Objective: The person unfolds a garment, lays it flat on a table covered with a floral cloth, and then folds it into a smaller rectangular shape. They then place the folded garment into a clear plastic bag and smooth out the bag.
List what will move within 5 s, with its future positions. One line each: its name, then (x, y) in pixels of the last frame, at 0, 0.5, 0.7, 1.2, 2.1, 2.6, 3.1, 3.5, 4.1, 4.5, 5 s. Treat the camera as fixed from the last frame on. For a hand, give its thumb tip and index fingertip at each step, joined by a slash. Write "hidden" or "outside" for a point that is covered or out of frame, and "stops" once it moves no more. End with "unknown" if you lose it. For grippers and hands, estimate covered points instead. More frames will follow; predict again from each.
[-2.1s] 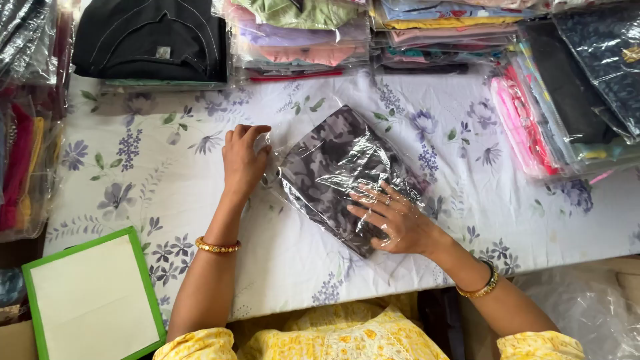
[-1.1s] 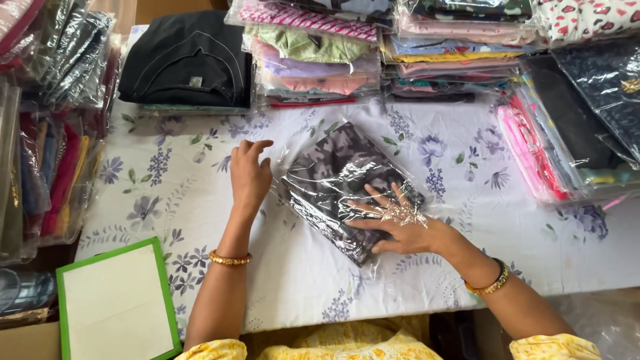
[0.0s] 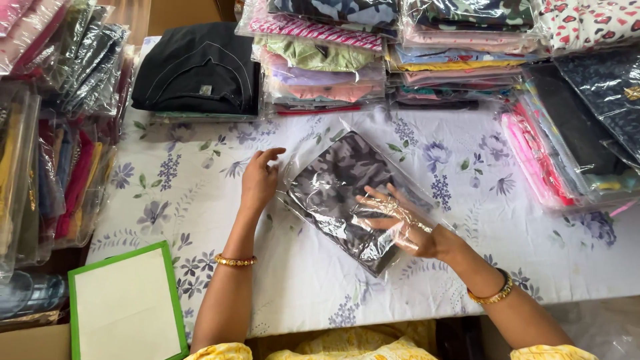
folded grey camouflage garment: (358, 200) (363, 201) (361, 203) (365, 201) (347, 185) (351, 191) (356, 196) (343, 185) (333, 183) (339, 186) (334, 185)
clear plastic bag: (360, 202) (365, 203) (363, 205) (367, 204) (352, 195) (357, 201) (361, 205) (350, 194) (341, 199) (345, 198) (338, 200)
left hand: (274, 165)/(281, 148) (276, 169)/(279, 149) (283, 163)/(281, 147) (346, 193)/(341, 159) (413, 293)/(433, 242) (409, 348)/(438, 305) (299, 176)/(302, 157) (280, 154)/(284, 136) (320, 229)/(330, 186) (294, 215)/(316, 193) (295, 285)/(313, 258)
right hand: (392, 239)/(357, 221) (353, 240)/(338, 198) (349, 242)/(334, 201) (354, 245)/(343, 211) (361, 239)/(344, 205) (379, 222)/(352, 205) (393, 255)/(367, 227) (373, 227)/(348, 213) (429, 244)/(416, 227) (412, 210)/(409, 186) (418, 234)/(400, 223)

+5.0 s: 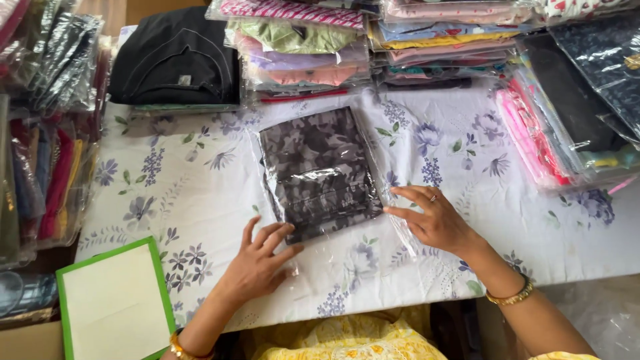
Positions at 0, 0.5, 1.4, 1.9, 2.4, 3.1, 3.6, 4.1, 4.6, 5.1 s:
folded grey camouflage garment: (319, 173) (323, 174) (323, 170) (323, 168) (321, 160) (331, 193) (332, 196) (333, 194) (335, 194) (377, 146)
clear plastic bag: (324, 188) (326, 186) (323, 170) (323, 168) (321, 160) (331, 191) (332, 196) (333, 194) (335, 194) (377, 144)
left hand: (285, 274)/(301, 247) (293, 264)/(295, 243) (329, 253)/(344, 229) (302, 243)/(340, 218) (286, 226)/(293, 208) (276, 136)/(260, 117) (273, 142)/(262, 118) (279, 148)/(279, 137) (298, 195)/(293, 140) (332, 143)/(332, 67)
right hand: (406, 219)/(387, 208) (389, 231)/(399, 223) (385, 193)/(403, 207) (375, 223)/(369, 204) (381, 196)/(379, 191) (373, 134)/(381, 119) (365, 147)/(371, 131) (372, 159)/(367, 139) (379, 199)/(369, 140) (439, 146)/(438, 83)

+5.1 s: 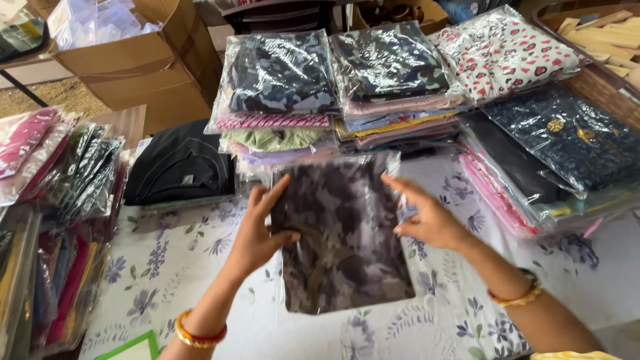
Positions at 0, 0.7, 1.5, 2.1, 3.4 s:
folded grey camouflage garment: (342, 235) (386, 70) (376, 71) (386, 70) (386, 70)
clear plastic bag: (342, 233) (386, 68) (376, 69) (386, 70) (386, 70)
left hand: (299, 239)/(289, 177) (347, 54)/(344, 32) (375, 63)/(362, 41) (299, 285)/(298, 241) outside/(124, 351)
right hand: (400, 228)/(385, 175) (425, 51)/(414, 23) (382, 67)/(384, 43) (403, 257)/(391, 220) unknown

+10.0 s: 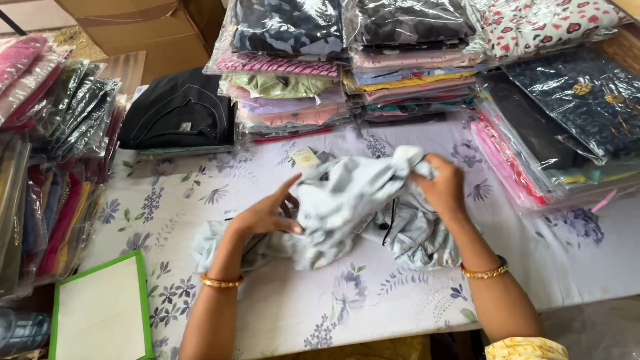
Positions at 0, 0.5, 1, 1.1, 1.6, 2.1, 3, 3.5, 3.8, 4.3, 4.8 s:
light blue floral shirt: (340, 205) (380, 185) (414, 121) (385, 136) (366, 179) (352, 179) (318, 192) (315, 188) (302, 184) (303, 242) (312, 243)
left hand: (303, 231)/(300, 173) (356, 164)/(358, 147) (332, 101)/(340, 73) (273, 125)/(284, 97) (283, 187)/(283, 179) (225, 174)/(255, 171) (192, 195)/(157, 170) (255, 207)/(250, 193) (174, 180)/(176, 179) (181, 339)/(216, 294) (254, 172)/(242, 145)
right hand: (400, 180)/(406, 165) (417, 166)/(419, 152) (461, 156)/(472, 149) (419, 176)/(422, 171) (355, 221)/(361, 181) (281, 250)/(255, 231) (375, 236)/(364, 230) (372, 258)/(368, 237) (451, 217)/(440, 203) (425, 305)/(408, 268) (388, 178)/(378, 151)

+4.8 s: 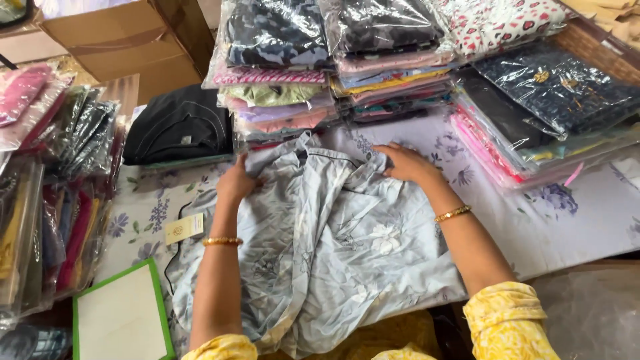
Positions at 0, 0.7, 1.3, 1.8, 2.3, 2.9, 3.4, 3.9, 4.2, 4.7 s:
light blue floral shirt: (320, 240) (316, 175) (313, 189) (314, 195) (318, 191) (309, 203) (311, 201) (305, 206) (304, 206) (305, 198)
left hand: (257, 176)/(242, 151) (225, 136)/(209, 120) (271, 233)/(269, 221) (246, 276)/(253, 243) (283, 228)/(285, 214) (277, 236)/(280, 222) (194, 282)/(208, 259) (204, 278)/(206, 269) (194, 271)/(189, 255) (148, 267)/(154, 259)
right hand: (387, 170)/(375, 145) (402, 119)/(410, 94) (428, 202)/(415, 195) (384, 244)/(374, 246) unknown

